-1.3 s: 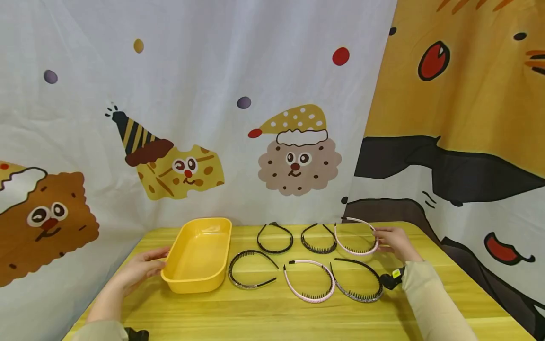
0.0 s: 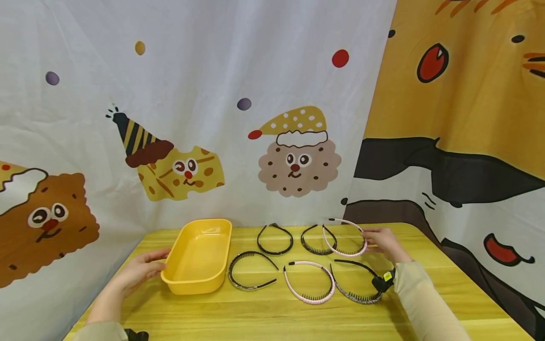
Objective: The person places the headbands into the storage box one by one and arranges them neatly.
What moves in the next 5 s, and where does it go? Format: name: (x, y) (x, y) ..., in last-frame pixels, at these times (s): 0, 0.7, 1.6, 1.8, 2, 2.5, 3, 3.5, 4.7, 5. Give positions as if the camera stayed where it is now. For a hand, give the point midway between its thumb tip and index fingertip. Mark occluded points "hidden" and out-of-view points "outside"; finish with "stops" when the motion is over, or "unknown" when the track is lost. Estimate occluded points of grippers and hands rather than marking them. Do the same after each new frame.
pink toothed headband: (345, 238) (336, 236) (326, 236) (324, 237) (322, 237) (319, 235) (314, 237) (308, 237) (291, 233) (287, 232)
right hand: (364, 233) (354, 231) (344, 230) (342, 231) (340, 230) (338, 229) (331, 229) (325, 228) (309, 225) (305, 223)

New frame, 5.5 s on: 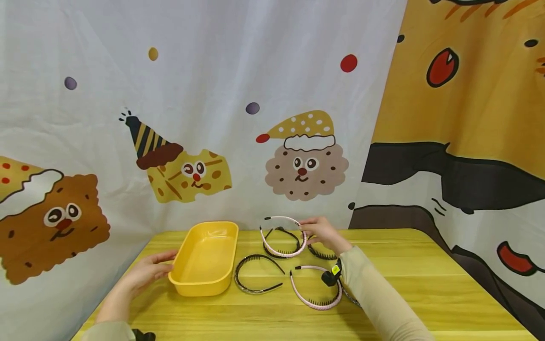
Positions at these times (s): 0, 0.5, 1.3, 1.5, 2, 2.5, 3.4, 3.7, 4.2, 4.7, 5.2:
pink toothed headband: (284, 237) (269, 239) (255, 238) (249, 239) (234, 240) (220, 245) (208, 252) (207, 255) (209, 265) stops
right hand: (300, 227) (285, 229) (270, 227) (265, 227) (249, 227) (236, 232) (223, 239) (222, 241) (224, 236) (252, 229) (312, 234)

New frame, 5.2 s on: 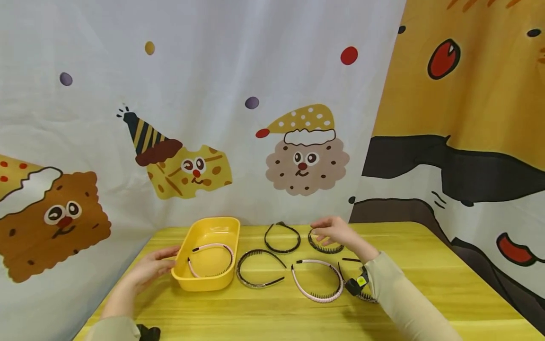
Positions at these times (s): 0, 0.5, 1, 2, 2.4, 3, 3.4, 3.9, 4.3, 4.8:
black and silver toothed headband: (362, 281) (362, 281) (362, 281) (362, 281) (362, 281) (362, 281) (367, 281) (369, 283) (367, 276) (369, 270)
right hand: (313, 229) (345, 235) (368, 244) (384, 262) (387, 268) (388, 277) (385, 276) (383, 273) (385, 267) (386, 263)

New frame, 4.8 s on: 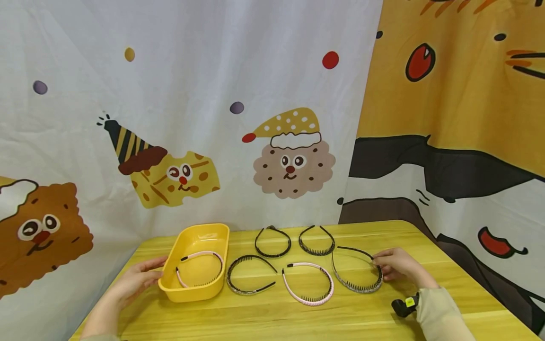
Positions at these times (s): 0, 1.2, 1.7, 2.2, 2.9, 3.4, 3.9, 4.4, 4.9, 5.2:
black and silver toothed headband: (358, 270) (351, 254) (343, 246) (337, 242) (327, 239) (318, 237) (310, 237) (299, 235) (289, 235) (284, 234)
right hand: (375, 262) (370, 251) (361, 241) (355, 235) (344, 232) (335, 228) (326, 228) (315, 224) (305, 223) (299, 223)

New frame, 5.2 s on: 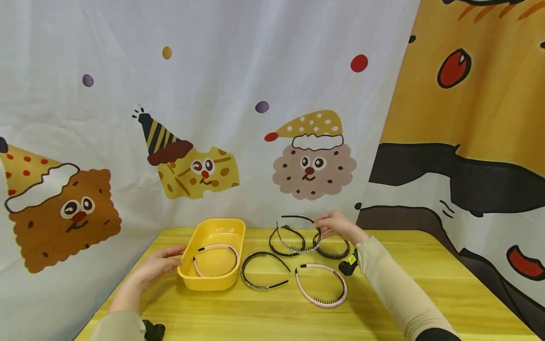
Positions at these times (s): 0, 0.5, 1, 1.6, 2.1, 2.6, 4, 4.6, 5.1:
black and silver toothed headband: (299, 234) (290, 231) (284, 228) (277, 228) (265, 228) (254, 228) (231, 231) (225, 235) (221, 238)
right hand: (316, 224) (307, 220) (300, 217) (292, 218) (281, 218) (271, 216) (248, 221) (241, 224) (238, 229)

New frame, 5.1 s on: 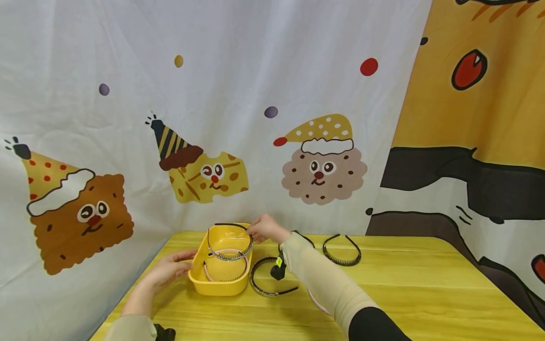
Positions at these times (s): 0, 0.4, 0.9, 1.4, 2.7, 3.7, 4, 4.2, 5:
black and silver toothed headband: (230, 242) (229, 245) (228, 249) (229, 260) stops
right hand: (247, 233) (245, 237) (244, 240) (247, 237) (322, 220) (361, 249) (362, 253) (361, 253) (358, 258)

